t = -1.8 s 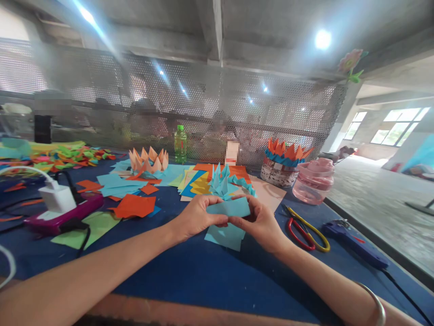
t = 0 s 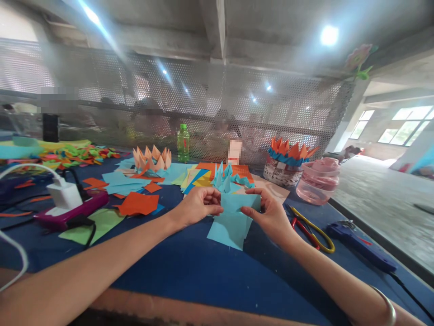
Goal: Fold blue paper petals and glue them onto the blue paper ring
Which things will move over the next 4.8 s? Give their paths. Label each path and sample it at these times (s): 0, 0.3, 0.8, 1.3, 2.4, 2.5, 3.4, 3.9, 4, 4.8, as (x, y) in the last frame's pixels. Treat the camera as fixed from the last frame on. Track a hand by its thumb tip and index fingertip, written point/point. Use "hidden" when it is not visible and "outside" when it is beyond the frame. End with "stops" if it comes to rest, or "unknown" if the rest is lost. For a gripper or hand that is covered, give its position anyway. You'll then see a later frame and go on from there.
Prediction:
light blue origami paper sheet: (239, 203) (239, 202) (233, 208) (235, 201) (227, 196) (228, 198) (228, 212) (224, 218) (224, 217) (227, 206)
left hand: (226, 212)/(223, 203) (227, 212)/(226, 201) (234, 222)/(232, 222) (228, 209)/(220, 213) (224, 204)/(220, 207) (225, 206)/(221, 209) (230, 208)/(232, 201) (232, 225)/(236, 214) (231, 227)/(236, 220) (228, 224)/(232, 211)
right hand: (241, 208)/(246, 195) (240, 208)/(246, 195) (235, 216)/(239, 200) (240, 206)/(245, 195) (251, 197)/(252, 190) (252, 197)/(252, 190) (245, 209)/(239, 210) (243, 213)/(236, 216) (245, 211)/(237, 214) (233, 224)/(232, 225)

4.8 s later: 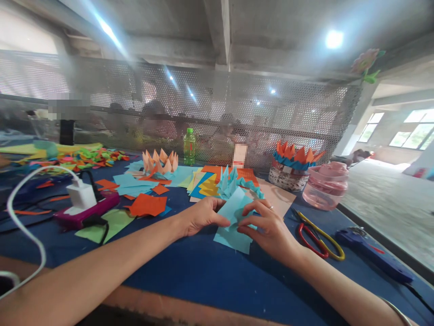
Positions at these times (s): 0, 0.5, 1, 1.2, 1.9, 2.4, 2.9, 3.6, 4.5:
light blue origami paper sheet: (234, 209) (236, 207) (236, 206) (237, 206) (239, 206) (238, 204) (237, 202) (240, 200) (240, 200)
left hand: (236, 227)/(238, 214) (235, 230)/(237, 219) (236, 229)/(238, 218) (237, 228)/(239, 218) (242, 228)/(243, 218) (239, 226)/(240, 217) (241, 223)/(239, 214) (240, 221)/(238, 212) (242, 219)/(234, 224)
right hand: (240, 227)/(238, 228) (239, 222)/(243, 226) (240, 218)/(245, 223) (240, 218)/(245, 222) (241, 216)/(246, 221) (240, 217)/(245, 223) (241, 215)/(250, 208) (238, 218)/(240, 221) (242, 213)/(242, 222)

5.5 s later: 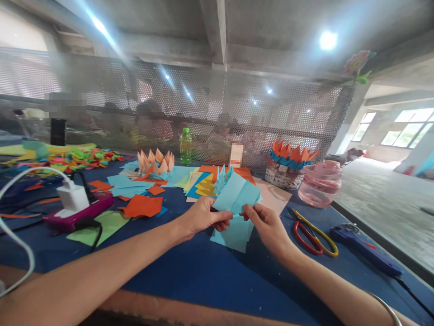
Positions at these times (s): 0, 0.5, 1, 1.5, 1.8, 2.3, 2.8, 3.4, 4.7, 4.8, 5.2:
left hand: (238, 215)/(229, 221) (238, 219)/(233, 226) (238, 218)/(234, 219) (227, 209)/(241, 205) (234, 212)/(234, 214) (235, 215)/(234, 212) (235, 215)/(234, 210) (234, 214)/(233, 208) (235, 206)/(233, 212) (235, 207)/(233, 212) (236, 210)/(232, 214)
right hand: (244, 205)/(244, 220) (238, 212)/(240, 220) (238, 211)/(242, 221) (243, 207)/(246, 218) (240, 211)/(245, 222) (234, 217)/(237, 226) (233, 217)/(236, 227) (231, 219)/(235, 229) stops

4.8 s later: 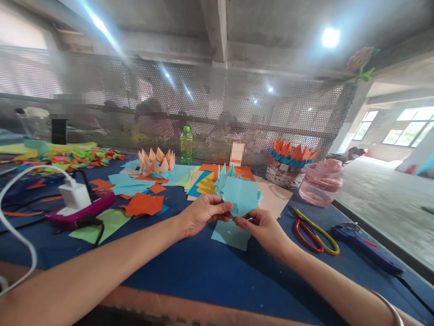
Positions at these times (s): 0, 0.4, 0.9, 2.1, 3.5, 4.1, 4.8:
left hand: (236, 206)/(234, 210) (237, 208)/(233, 212) (238, 210)/(233, 212) (235, 198)/(235, 214) (242, 212)/(240, 214) (244, 216)/(239, 224) (245, 217)/(239, 226)
right hand: (234, 218)/(236, 225) (232, 220)/(235, 227) (231, 221)/(232, 226) (234, 219)/(232, 226) (240, 210)/(242, 213) (242, 208)/(249, 217) (243, 208)/(249, 218)

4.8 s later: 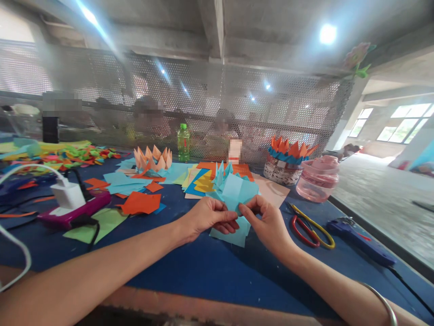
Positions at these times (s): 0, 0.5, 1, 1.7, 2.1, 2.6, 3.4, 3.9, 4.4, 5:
left hand: (243, 214)/(236, 223) (242, 211)/(236, 218) (242, 211)/(234, 220) (245, 221)/(238, 227) (244, 221)/(238, 229) (239, 207)/(234, 215) (237, 202)/(227, 209) (240, 209)/(233, 212) (237, 202)/(230, 207) (232, 205)/(224, 209)
right hand: (241, 205)/(246, 215) (236, 209)/(244, 203) (244, 203)/(249, 200) (234, 211)/(237, 220) (238, 207)/(240, 220) (238, 208)/(239, 216) (236, 211)/(234, 214) (235, 210)/(233, 212) (245, 199)/(246, 200) (250, 199)/(254, 192)

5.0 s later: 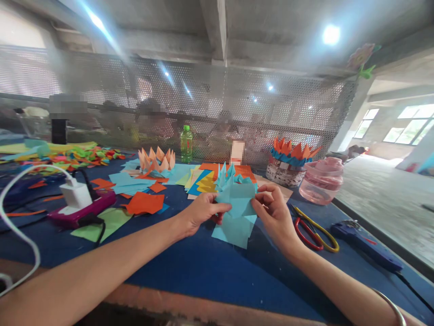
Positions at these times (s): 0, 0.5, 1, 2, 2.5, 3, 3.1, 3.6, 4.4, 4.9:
left hand: (235, 206)/(226, 210) (232, 196)/(233, 196) (237, 207)/(234, 199) (242, 216)/(241, 207) (239, 204)/(238, 201) (236, 202)/(236, 200) (236, 202)/(236, 200) (241, 207)/(240, 203) (240, 208)/(237, 207) (239, 210)/(237, 205)
right hand: (253, 200)/(257, 194) (245, 215)/(239, 205) (240, 213)/(239, 211) (242, 206)/(246, 213) (242, 207)/(251, 194) (241, 207)/(245, 214) (242, 206)/(245, 214) (244, 203)/(246, 214) (239, 209)/(241, 216) (238, 210)/(238, 212)

